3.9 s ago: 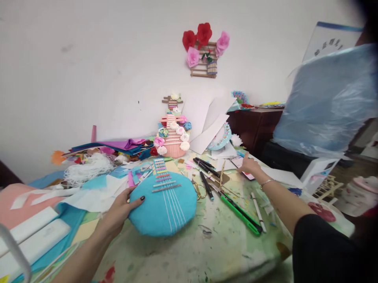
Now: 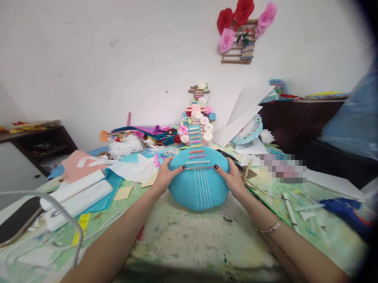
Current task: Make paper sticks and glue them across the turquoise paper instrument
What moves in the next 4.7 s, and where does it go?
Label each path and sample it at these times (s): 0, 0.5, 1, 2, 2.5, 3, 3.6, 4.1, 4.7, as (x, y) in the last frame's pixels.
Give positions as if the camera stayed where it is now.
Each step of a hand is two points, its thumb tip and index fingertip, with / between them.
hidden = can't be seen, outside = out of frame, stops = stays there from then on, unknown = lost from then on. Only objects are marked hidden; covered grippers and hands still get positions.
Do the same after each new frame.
small pink paper piece: (157, 160) (157, 160) (157, 160) (158, 158) (154, 153) (131, 160) (137, 153) (188, 164) (200, 184)
left hand: (185, 166)/(180, 159) (186, 166)/(181, 160) (184, 168)/(181, 165) (156, 164)/(160, 160) (144, 154)/(137, 147) (116, 154)/(118, 155) (124, 150)/(123, 150) (178, 166)/(177, 162) (188, 182)/(189, 182)
right hand: (216, 165)/(219, 160) (216, 165)/(219, 160) (214, 168)/(215, 163) (220, 171)/(218, 165) (218, 171)/(217, 165) (217, 172)/(216, 168) (217, 171)/(216, 168) (215, 172)/(213, 166) (217, 172)/(214, 164)

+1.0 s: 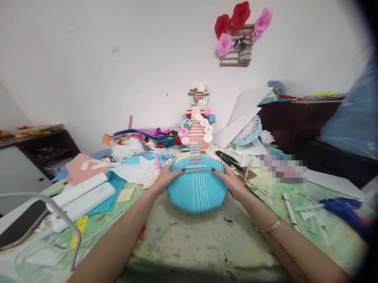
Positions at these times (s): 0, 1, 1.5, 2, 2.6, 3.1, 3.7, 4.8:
small pink paper piece: (158, 162) (159, 160) (155, 156) (133, 162) (138, 156) (189, 166) (200, 185) (199, 184)
left hand: (185, 169)/(182, 167) (157, 166)/(161, 162) (146, 156)/(139, 150) (118, 157)/(120, 158) (127, 152)/(125, 153) (178, 168)/(178, 164) (189, 183)/(190, 183) (183, 184)/(177, 177)
right hand: (214, 169)/(215, 164) (220, 172)/(218, 166) (218, 173)/(217, 167) (218, 173)/(216, 169) (218, 172)/(216, 169) (215, 173)/(214, 168) (217, 173)/(214, 165) (210, 183)/(206, 175)

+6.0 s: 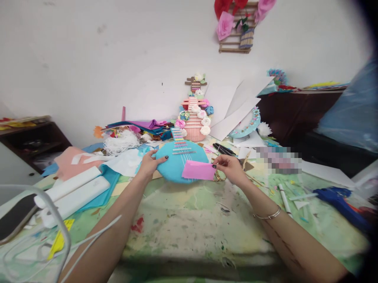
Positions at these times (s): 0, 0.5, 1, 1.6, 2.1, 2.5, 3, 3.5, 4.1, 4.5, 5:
turquoise paper instrument: (181, 160) (165, 152) (166, 151) stops
small pink paper piece: (198, 171) (199, 181) (195, 188) (195, 185) (194, 182) (192, 181) (192, 180) (191, 181) (195, 179) stops
left hand: (170, 157)/(162, 151) (152, 152)/(149, 149) unknown
right hand: (214, 166)/(214, 166) (209, 174)/(208, 173) (208, 181)/(204, 175) (206, 177)/(205, 174) (211, 172)/(209, 169) (201, 188)/(195, 178) (202, 182)/(191, 174) (200, 181)/(196, 183) (207, 185)/(206, 188) (208, 186)/(205, 188) (203, 184)/(197, 186)

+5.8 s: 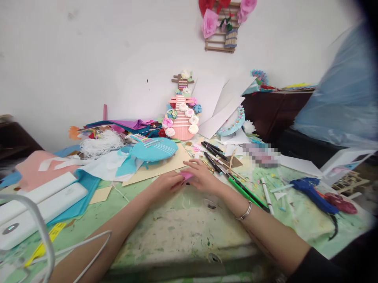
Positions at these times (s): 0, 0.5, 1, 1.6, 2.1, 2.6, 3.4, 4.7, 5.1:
left hand: (183, 184)/(181, 187) (180, 186)/(179, 189) (177, 185)/(178, 189) (178, 185)/(184, 188) (178, 191)/(183, 192) (177, 189)/(180, 190) (182, 190)/(180, 192) (176, 187)/(174, 190) (177, 187)/(182, 190)
right hand: (189, 181)/(182, 172) (194, 183)/(191, 187) (196, 182)/(191, 184) (193, 184)/(189, 187) (194, 185)/(190, 187) (198, 183)/(195, 186) (197, 183)/(196, 186) (196, 182)/(197, 184) (199, 181)/(195, 183)

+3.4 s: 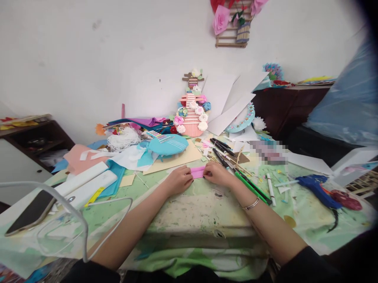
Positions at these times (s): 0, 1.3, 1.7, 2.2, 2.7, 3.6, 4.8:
left hand: (193, 179)/(191, 182) (188, 177)/(185, 180) (188, 177)/(193, 180) (192, 178)/(194, 181) (191, 176)/(189, 178) (185, 175)/(183, 177) (190, 175)/(189, 178)

